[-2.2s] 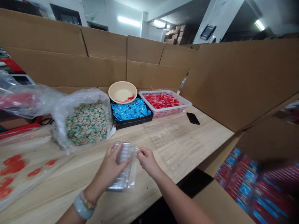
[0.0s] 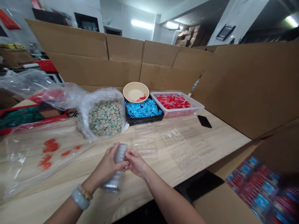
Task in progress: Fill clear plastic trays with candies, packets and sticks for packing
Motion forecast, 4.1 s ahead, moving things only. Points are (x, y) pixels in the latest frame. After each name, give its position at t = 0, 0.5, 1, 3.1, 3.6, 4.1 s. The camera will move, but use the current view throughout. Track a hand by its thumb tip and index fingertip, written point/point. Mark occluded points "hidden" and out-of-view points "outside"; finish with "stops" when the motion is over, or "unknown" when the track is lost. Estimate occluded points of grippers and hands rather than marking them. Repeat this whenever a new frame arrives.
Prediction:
stack of clear plastic trays: (116, 168) (112, 172) hidden outside stops
clear plastic tray: hidden (149, 193) (166, 168) stops
clear plastic tray: hidden hidden hidden (118, 170) (118, 165) (127, 152)
left hand: (126, 161)/(120, 143) (121, 158)/(117, 147) unknown
right hand: (127, 154)/(128, 156) (163, 177)/(163, 181) (178, 177)/(179, 183) (132, 170)/(133, 168) (120, 174)/(121, 162) (145, 133)/(142, 128)

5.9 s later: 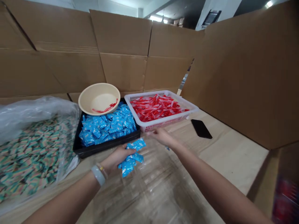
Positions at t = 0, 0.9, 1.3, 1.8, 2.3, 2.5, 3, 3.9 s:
handful of blue packets: (131, 157) (81, 179) (71, 186) outside outside outside outside hidden
blue packet: hidden (118, 152) (111, 155) (101, 159) stops
blue packet: hidden hidden hidden (120, 178) (115, 184) (108, 192) (112, 187) (112, 187)
left hand: (140, 149)/(139, 148) (78, 175)/(80, 162) (70, 185)/(72, 170) outside outside outside outside outside
right hand: (149, 134)/(150, 134) (115, 151)/(118, 153) (70, 194)/(79, 191) (109, 194)/(109, 195) (108, 194)/(107, 189) (91, 212)/(96, 197) outside (173, 214)/(178, 223)

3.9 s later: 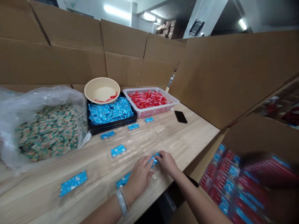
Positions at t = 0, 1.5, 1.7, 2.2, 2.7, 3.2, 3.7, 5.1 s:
blue packet: hidden hidden hidden hidden hidden (159, 124) (168, 128) (163, 129)
blue packet: hidden hidden hidden hidden hidden (182, 146) (175, 148) (176, 149)
left hand: (150, 171)/(154, 160) (149, 150)/(149, 140) (132, 128)/(133, 122) (118, 115)/(118, 115) (108, 107)/(104, 110) (157, 121)/(159, 120) (170, 130)/(171, 128) (139, 105)/(139, 105)
right hand: (158, 156)/(161, 160) (147, 123)/(147, 120) (147, 124)/(146, 122) (121, 115)/(120, 111) (120, 107)/(119, 106) (184, 137)/(181, 138) (178, 145)/(176, 143) (155, 100)/(155, 100)

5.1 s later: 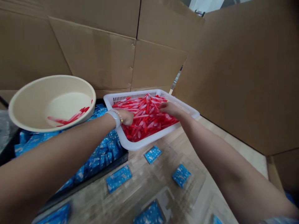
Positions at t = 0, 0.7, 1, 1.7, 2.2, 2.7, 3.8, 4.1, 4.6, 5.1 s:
bunch of red sticks: hidden hidden (138, 122) (125, 187) (135, 206) outside hidden hidden hidden hidden
bunch of red sticks: hidden hidden hidden (199, 109) (204, 151) hidden (37, 125) outside hidden hidden
red stick: hidden hidden hidden hidden (183, 156) (169, 161) stops
red stick: hidden hidden hidden hidden (143, 199) (128, 207) stops
right hand: (159, 114)/(157, 111) (156, 123)/(155, 120) unknown

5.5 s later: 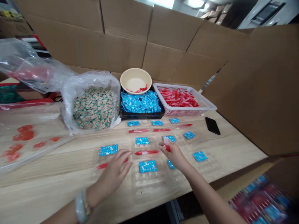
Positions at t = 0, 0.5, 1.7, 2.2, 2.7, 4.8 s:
red stick: hidden (152, 158) hidden (150, 185) stops
red stick: hidden (185, 174) (189, 177) (191, 172) (190, 172) hidden
left hand: (131, 161)/(135, 151) (156, 152)/(157, 154) (191, 186)/(192, 185) (189, 173)/(189, 173) (190, 174)/(190, 173) unknown
right hand: (159, 148)/(159, 151) (184, 162)/(180, 161) (198, 182)/(195, 174) (197, 177)/(197, 167) (196, 176)/(198, 169) (193, 99)/(193, 98)

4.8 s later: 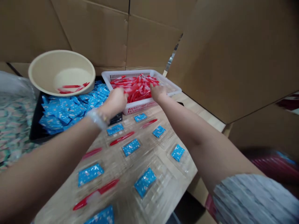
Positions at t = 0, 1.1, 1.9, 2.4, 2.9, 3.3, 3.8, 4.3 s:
red stick: (153, 86) (193, 164) (194, 165) (194, 165) (194, 165) (194, 165) (194, 165) hidden
red stick: hidden hidden hidden (151, 78) (173, 138) (170, 139) stops
right hand: (153, 88)/(154, 87) (197, 170)/(192, 161) (135, 101)/(135, 98) (148, 80)/(148, 81) (176, 134)/(180, 129) (193, 145)/(194, 140) (157, 142)/(157, 132) outside

